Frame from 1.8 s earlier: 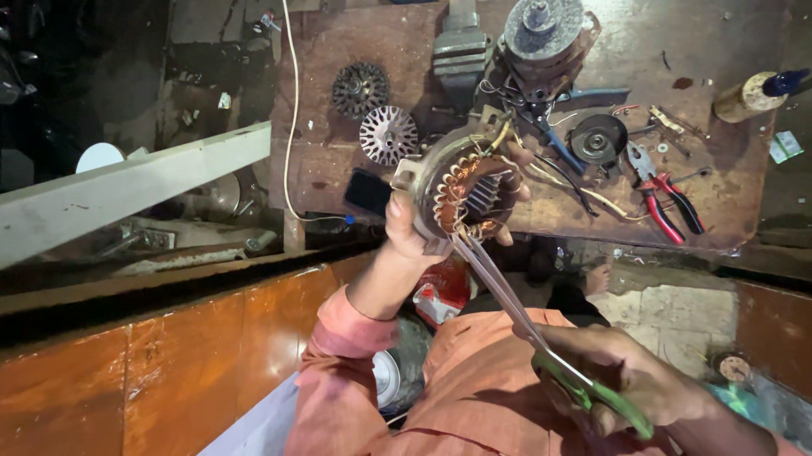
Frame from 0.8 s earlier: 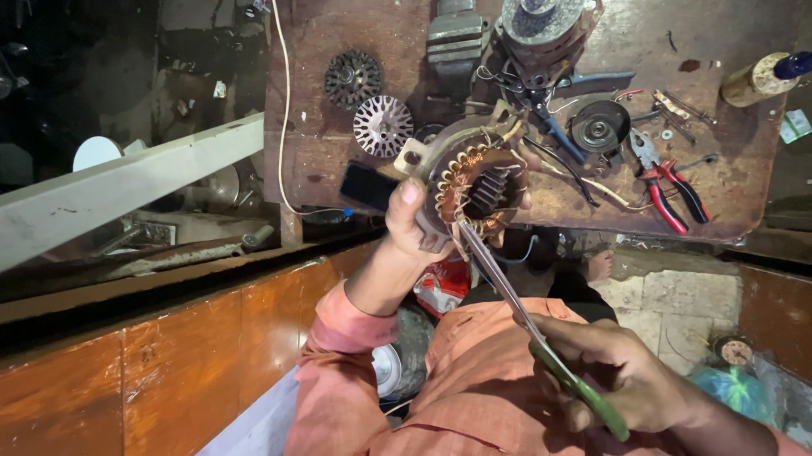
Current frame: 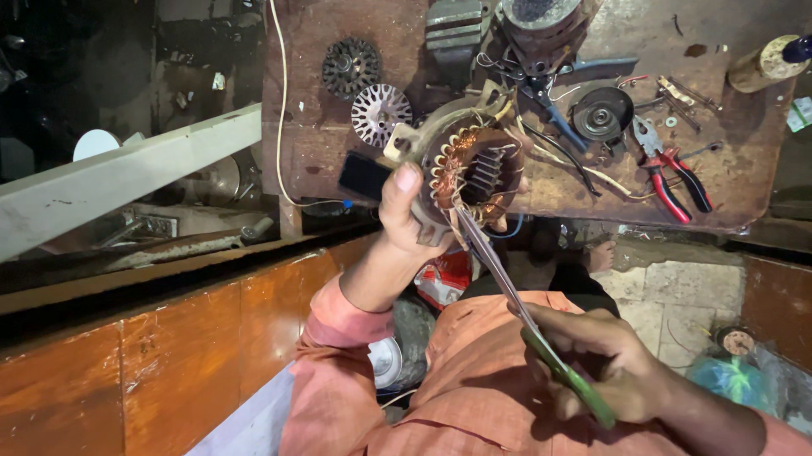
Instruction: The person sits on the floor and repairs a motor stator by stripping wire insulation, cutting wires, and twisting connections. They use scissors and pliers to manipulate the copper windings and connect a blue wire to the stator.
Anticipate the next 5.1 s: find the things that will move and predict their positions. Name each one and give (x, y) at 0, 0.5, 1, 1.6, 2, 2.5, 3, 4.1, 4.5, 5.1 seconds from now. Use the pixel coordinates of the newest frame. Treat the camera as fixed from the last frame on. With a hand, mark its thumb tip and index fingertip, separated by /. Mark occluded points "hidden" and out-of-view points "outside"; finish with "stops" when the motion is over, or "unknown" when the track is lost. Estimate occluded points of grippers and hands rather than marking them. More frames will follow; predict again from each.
motor stator with copper windings: (467, 168) (467, 173) (474, 180) (462, 182) (483, 211) (520, 194) (534, 176) (537, 184) stops
green-handled scissors: (530, 327) (528, 330) (533, 334) (590, 238) (660, 153) (653, 147) stops
cream insulation sleeve: hidden hidden hidden hidden (473, 231) (517, 210) (522, 197) (533, 204) (530, 207) (526, 204)
cream insulation sleeve: hidden hidden hidden hidden (489, 231) (521, 211) (524, 194) stops
blue wire: (510, 232) hidden hidden (525, 241) (510, 273) (511, 249) (511, 232) hidden hidden hidden
left hand: (406, 168)/(490, 128) (410, 173)/(486, 130) (413, 178)/(488, 140) (401, 169)/(488, 140) (439, 185)/(507, 182) (476, 179)/(530, 181) (521, 236)/(516, 230) (531, 215)/(535, 217) stops
right hand: (554, 412)/(524, 305) (543, 408)/(521, 304) (561, 419)/(517, 310) (584, 270)/(620, 202) (619, 195)/(641, 171) (534, 188)/(536, 153) (543, 172)/(546, 133) (532, 224)/(532, 222) (531, 229)/(529, 227) (531, 223)/(531, 217)

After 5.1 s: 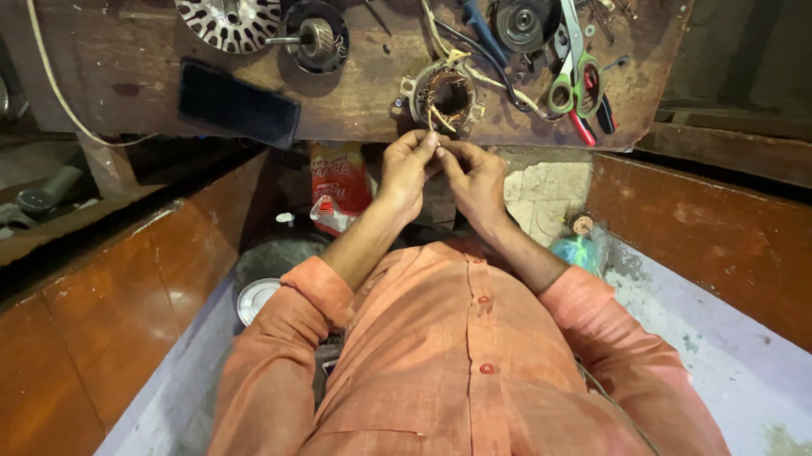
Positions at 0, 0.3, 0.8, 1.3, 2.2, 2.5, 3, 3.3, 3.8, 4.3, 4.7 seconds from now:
cream insulation sleeve: (430, 123) (431, 122) (437, 123) (438, 128) (438, 130) (439, 137) (430, 145) (428, 152) (371, 114) (372, 54) (372, 54)
blue wire: hidden hidden hidden hidden hidden hidden hidden (495, 117) (500, 102) (502, 116) (503, 131)
left hand: (432, 135)/(439, 140) (434, 136)/(441, 139) (436, 137)/(445, 137) (438, 144)/(447, 145) (446, 143)/(451, 143) (444, 150)/(454, 150) (426, 155)/(438, 161) (422, 168)/(433, 176) (376, 131)/(381, 141) (410, 145)/(409, 141) (399, 155)/(400, 152)
right hand: (441, 150)/(441, 141) (442, 147)/(443, 143) (446, 153)/(445, 153) (448, 155)/(447, 155) (449, 161)/(451, 156) (450, 156)/(452, 146) (506, 130)/(505, 125) (495, 133)/(493, 115) (515, 131)/(519, 108) (520, 48)/(540, 34) (457, 144)/(465, 135)

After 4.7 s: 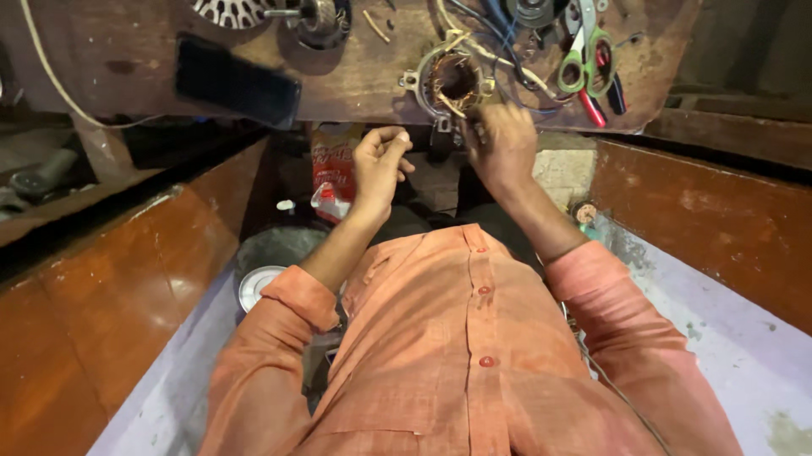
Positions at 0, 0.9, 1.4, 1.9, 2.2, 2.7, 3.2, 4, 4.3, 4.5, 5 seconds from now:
cream insulation sleeve: (453, 108) (447, 102) (452, 102) (451, 102) (458, 105) (478, 124) (458, 158) (458, 159) (456, 154) (456, 157) (451, 167)
left hand: (403, 136)/(404, 133) (442, 104)/(445, 89) (440, 101)/(442, 92) (444, 102)/(442, 89) (444, 102)/(443, 89) (443, 106)/(439, 86) (455, 157)/(462, 156) (461, 167)/(469, 173) (462, 161)/(468, 167) (460, 165)/(465, 171) (456, 175)/(462, 179)
right hand: (462, 123)/(471, 113) (457, 105)/(458, 104) (460, 105)/(463, 99) (458, 109)/(464, 104) (467, 118)/(470, 109) (488, 135)/(490, 122) (465, 175)/(463, 169) (468, 186)/(461, 181) (469, 182)/(462, 179) (468, 182)/(465, 175) (465, 187)/(461, 181)

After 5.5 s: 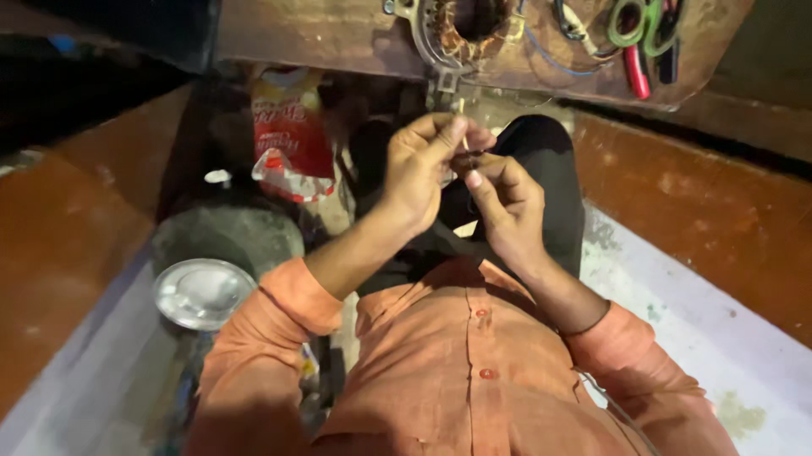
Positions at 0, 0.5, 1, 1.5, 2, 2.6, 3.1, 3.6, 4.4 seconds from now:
cream insulation sleeve: (462, 122) (438, 50) (451, 44) (418, 21) (443, 39) (447, 77) (443, 84) (453, 93) (442, 93)
blue wire: hidden (432, 154) (446, 149) (420, 121) hidden hidden hidden (415, 160) (397, 163)
left hand: (456, 119)/(470, 124) (450, 84)/(457, 75) (466, 63)/(488, 42) (424, 80)/(427, 59) (411, 117)/(412, 97) (420, 133)/(418, 115) (424, 137)/(421, 129) (438, 138)/(436, 128) (415, 156)/(413, 138)
right hand: (474, 175)/(469, 177) (445, 105)/(432, 101) (445, 101)/(430, 91) (469, 79)/(458, 71) (437, 56)/(436, 76) (448, 115)/(430, 107) (448, 137)/(436, 123) (454, 139)/(468, 127) (458, 132)/(448, 133)

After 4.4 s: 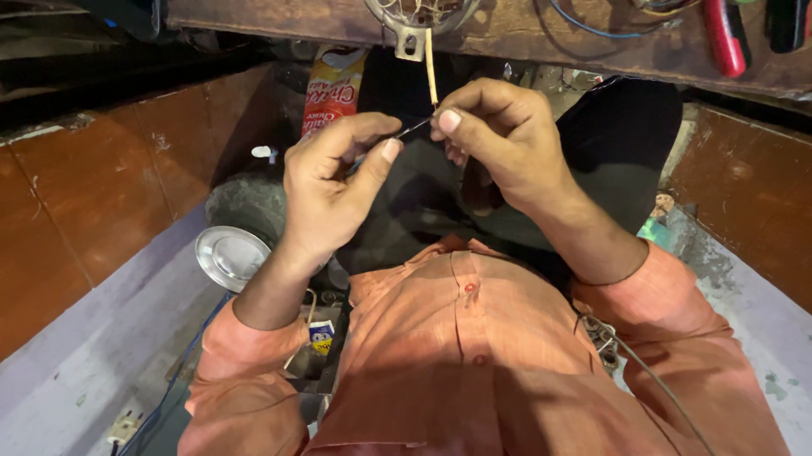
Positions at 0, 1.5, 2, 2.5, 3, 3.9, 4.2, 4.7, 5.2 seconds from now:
cream insulation sleeve: (431, 67) (428, 67) (428, 67) (428, 67) (428, 67) (426, 56) (450, 38) (429, 50) (336, 170)
blue wire: (368, 149) hidden hidden hidden hidden hidden hidden hidden (360, 222)
left hand: (391, 143)/(389, 122) (411, 128)/(403, 118) (409, 121)/(405, 123) (406, 121)/(402, 127) (410, 128)/(402, 129) (375, 133)/(399, 156) (368, 167)/(387, 175) (405, 77)/(422, 73) (340, 191)/(342, 198)
right hand: (450, 117)/(443, 118) (435, 121)/(441, 104) (445, 112)/(430, 131) (430, 133)/(441, 117) (438, 122)/(428, 141) (425, 98)/(421, 107) (450, 74)/(447, 85) (445, 159)/(440, 160) (468, 65)/(485, 31)

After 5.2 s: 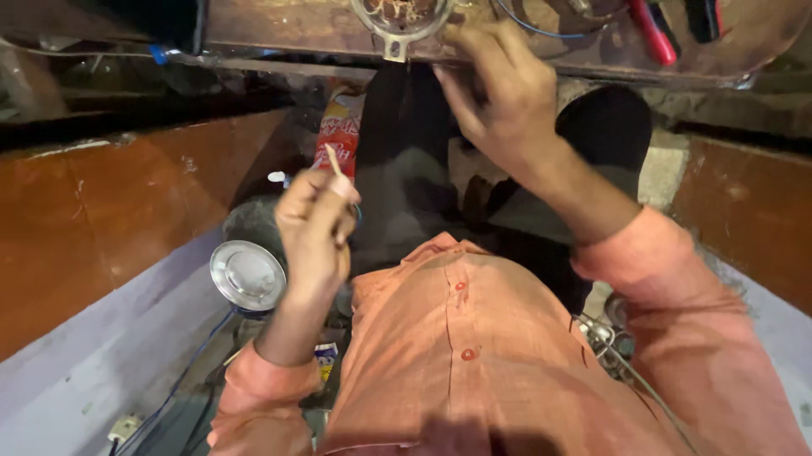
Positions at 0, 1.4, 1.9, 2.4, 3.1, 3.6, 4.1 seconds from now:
motor stator with copper windings: (402, 15) (402, 15) (402, 15) (402, 15) outside outside outside
blue wire: (357, 213) hidden outside outside outside outside outside
right hand: (444, 72)/(454, 41) (428, 30)/(425, 12) (450, 29)/(453, 12) (413, 9)/outside (397, 23)/outside outside outside

